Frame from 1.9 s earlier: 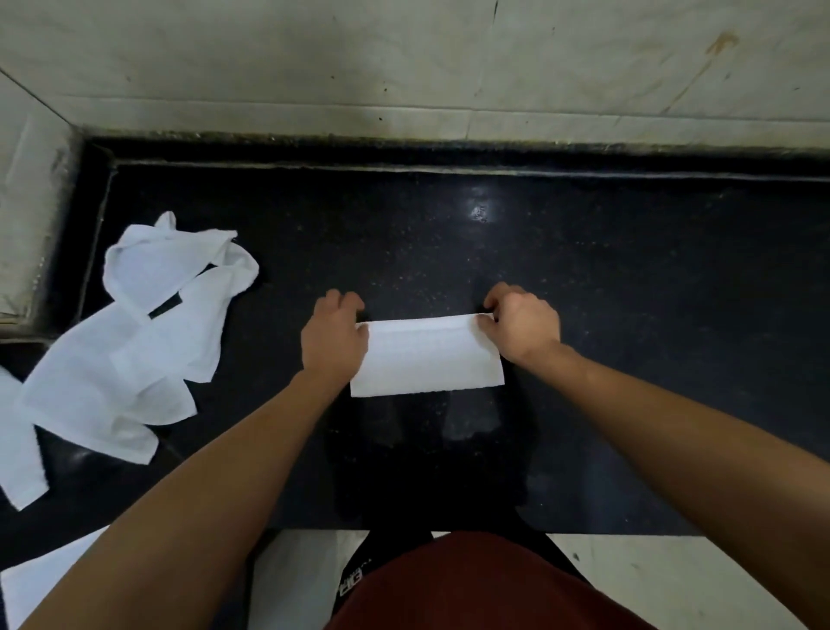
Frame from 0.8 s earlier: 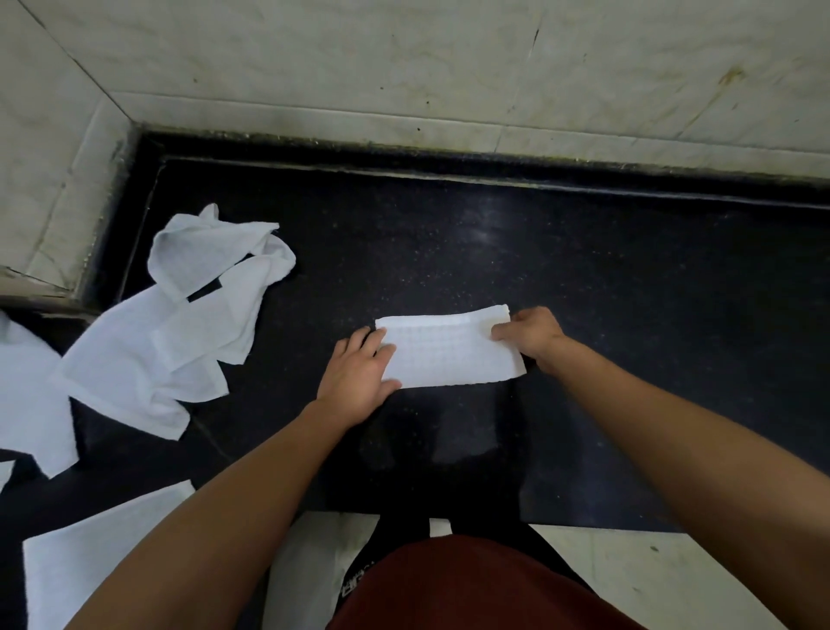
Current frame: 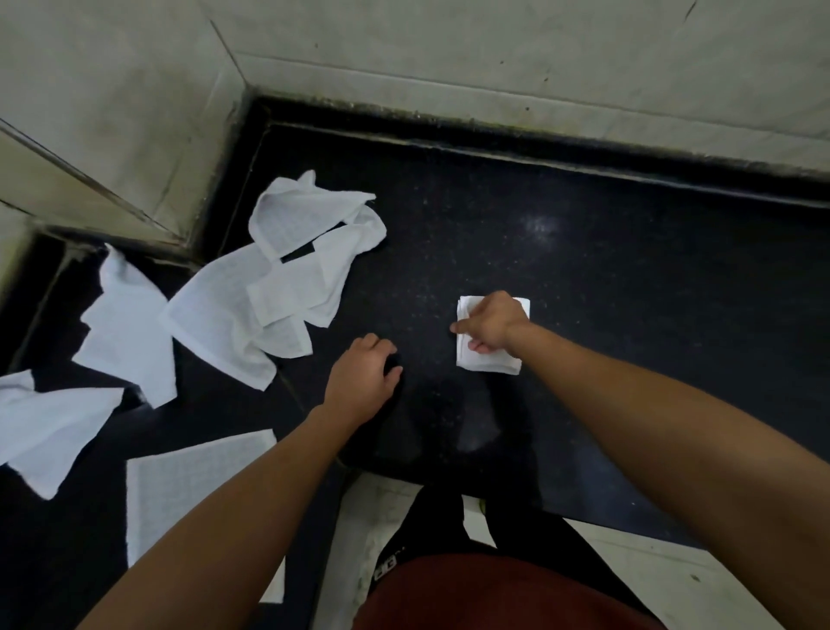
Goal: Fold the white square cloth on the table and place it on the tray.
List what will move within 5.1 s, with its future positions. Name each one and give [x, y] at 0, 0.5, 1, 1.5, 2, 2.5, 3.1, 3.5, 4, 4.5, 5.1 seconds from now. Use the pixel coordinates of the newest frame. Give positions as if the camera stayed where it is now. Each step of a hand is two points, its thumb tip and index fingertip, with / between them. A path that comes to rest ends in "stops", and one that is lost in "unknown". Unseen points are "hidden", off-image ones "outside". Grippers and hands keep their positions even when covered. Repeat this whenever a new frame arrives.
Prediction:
white square cloth: [490, 335] [495, 332] [497, 330] [498, 334] [499, 333] [494, 333] [597, 374] outside outside outside outside
left hand: [399, 366]/[392, 350] [469, 347]/[473, 307] [470, 348]/[474, 304] [470, 353]/[472, 307] [470, 353]/[470, 313] [471, 318]/[477, 282] [555, 353]/[556, 349] outside outside outside outside
right hand: [452, 327]/[470, 330] [519, 314]/[513, 305] [520, 355]/[531, 345] [530, 391]/[524, 378] [528, 329]/[525, 296] [515, 333]/[519, 335] [620, 379]/[617, 368] outside outside outside outside

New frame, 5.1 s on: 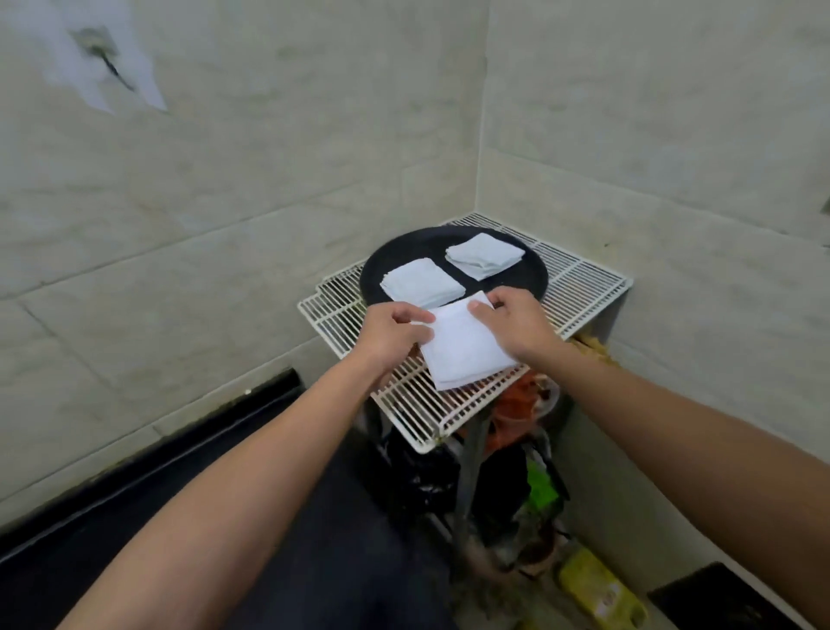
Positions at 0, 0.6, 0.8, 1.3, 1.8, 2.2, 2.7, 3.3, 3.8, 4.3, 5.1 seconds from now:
white square cloth: [464, 343] [435, 248] [431, 259] [429, 266] [430, 266] [437, 271] hidden hidden hidden hidden hidden
left hand: [432, 335]/[433, 321] [411, 265]/[399, 252] [409, 280]/[393, 265] [410, 282]/[399, 273] [387, 294]/[377, 280] [224, 461]/[222, 454] outside unknown
right hand: [472, 301]/[482, 316] [436, 236]/[438, 238] [430, 251]/[433, 251] [431, 265]/[419, 255] [435, 261]/[425, 253] [293, 375]/[285, 368] outside outside outside outside outside

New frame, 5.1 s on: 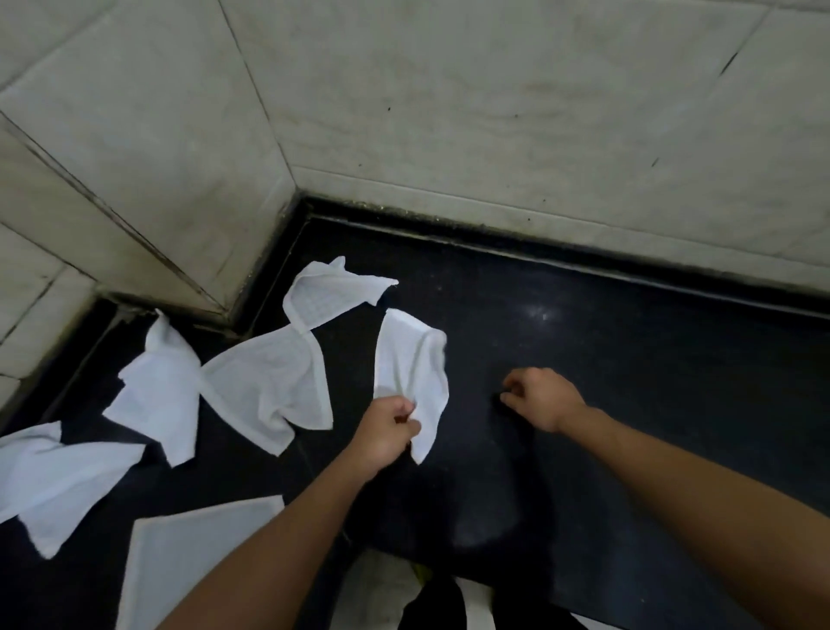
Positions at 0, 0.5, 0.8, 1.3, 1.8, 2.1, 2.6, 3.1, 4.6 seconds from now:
white square cloth: [412, 377] [431, 398] [446, 407] [505, 424] [510, 425] [512, 434] [514, 416] [508, 396] [510, 398]
left hand: [416, 425]/[412, 431] [383, 431]/[368, 434] [406, 451]/[397, 462] [449, 483]/[433, 490] [445, 481]/[436, 490] [446, 491]/[440, 483] [447, 471]/[453, 452] [454, 368]/[449, 378] [469, 414]/[469, 377]
right hand: [501, 395]/[504, 387] [489, 389]/[502, 380] [510, 397]/[518, 399] [555, 359]/[562, 353] [575, 453]/[582, 462] [582, 488]/[597, 473] [585, 456]/[585, 456] [566, 374]/[571, 381] [558, 394]/[566, 393]

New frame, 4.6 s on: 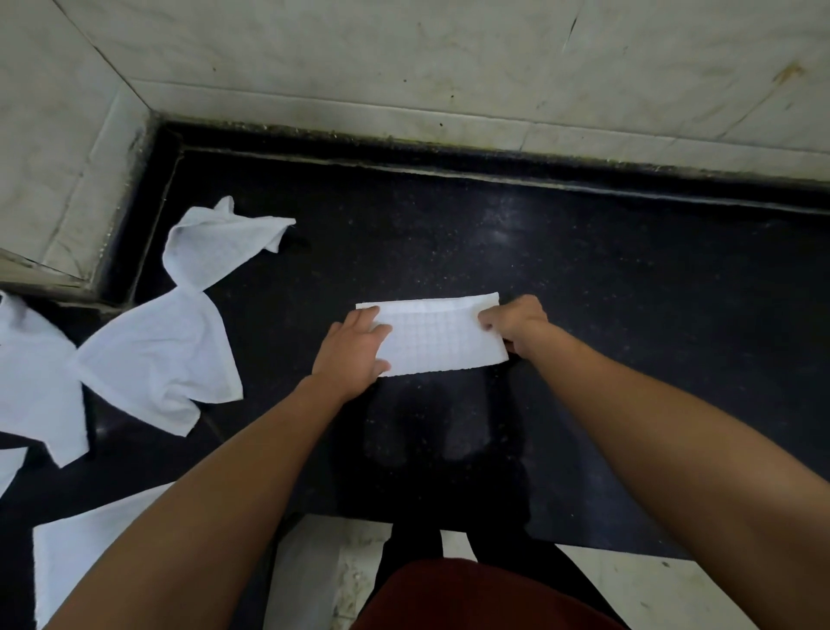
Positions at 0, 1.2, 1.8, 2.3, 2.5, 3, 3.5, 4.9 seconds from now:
white square cloth: [433, 335] [368, 345] [378, 337] [385, 335] [388, 337] [387, 337] [387, 337] [705, 547]
left hand: [388, 359]/[388, 319] [288, 364]/[287, 345] [362, 358]/[365, 321] [363, 358]/[368, 317] [364, 358]/[368, 317] [365, 356]/[369, 316] [365, 346]/[364, 318] [613, 464]/[620, 450]
right hand: [481, 325]/[492, 322] [358, 327]/[368, 329] [403, 344]/[409, 329] [415, 357]/[430, 335] [421, 368]/[437, 349] [418, 349]/[424, 358] [416, 308]/[429, 302] [701, 460]/[717, 452]

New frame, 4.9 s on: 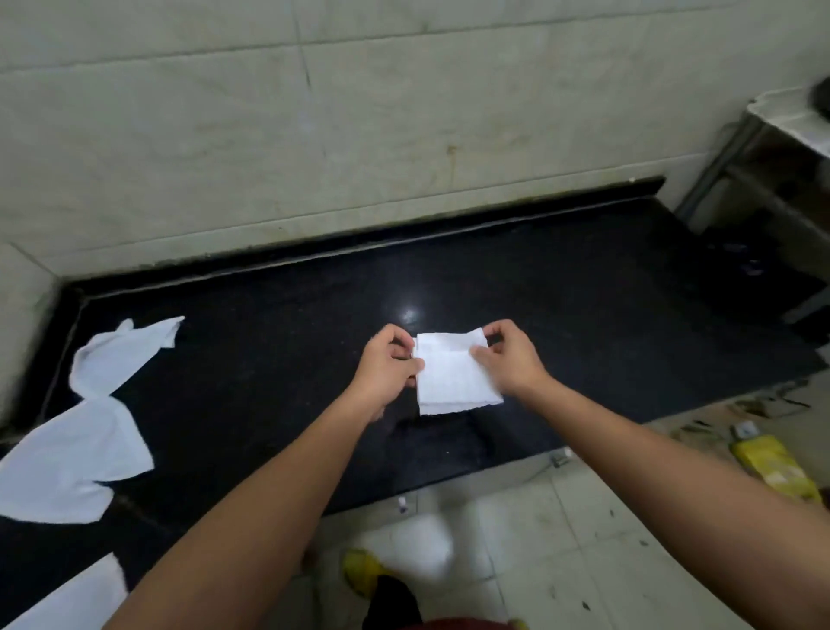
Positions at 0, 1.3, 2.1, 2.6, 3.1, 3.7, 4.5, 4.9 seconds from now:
white square cloth: [455, 373] outside outside outside outside outside hidden hidden
left hand: [418, 366]/[413, 351] outside outside outside outside [829, 164]/[811, 161] [588, 519]/[557, 508] [363, 521]/[347, 511]
right hand: [475, 348]/[481, 340] outside outside outside outside outside [603, 376]/[576, 369] [413, 394]/[396, 388]

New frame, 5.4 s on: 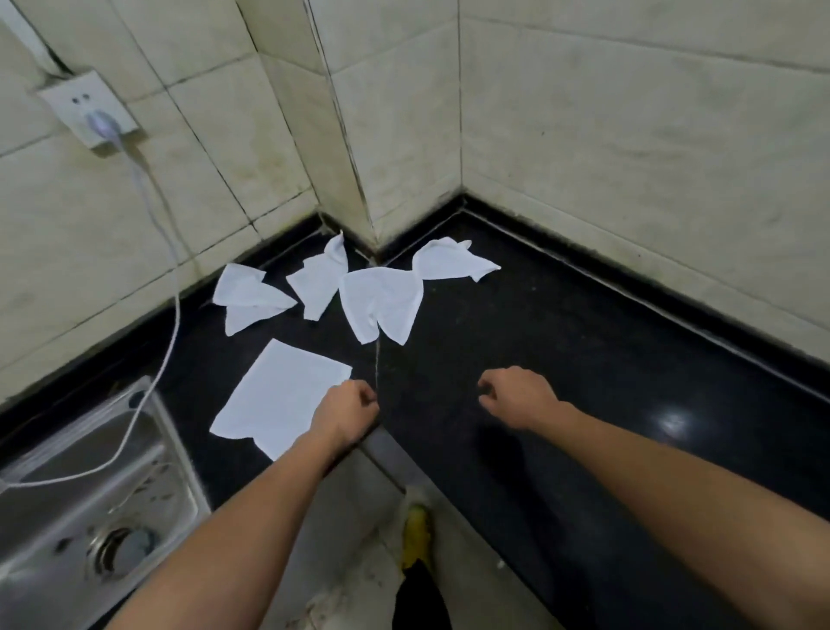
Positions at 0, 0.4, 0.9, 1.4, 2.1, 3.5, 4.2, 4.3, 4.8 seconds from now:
white square cloth: [381, 301] [381, 301] [379, 298] [444, 342] [500, 410] [502, 407] [510, 390] [511, 391] [507, 380]
left hand: [373, 408]/[375, 408] [347, 336]/[342, 345] [361, 328]/[352, 332] [418, 367]/[416, 360] [450, 382]/[452, 375] [433, 450]/[437, 442] [459, 347]/[466, 346] [461, 346]/[467, 346] [480, 373]/[477, 373]
right hand: [478, 395]/[479, 386] [408, 331]/[412, 329] [405, 329]/[410, 326] [506, 367]/[506, 368] [542, 403]/[549, 397] [543, 494]/[553, 489] [572, 382]/[575, 380] [573, 380]/[577, 379] [520, 394]/[520, 392]

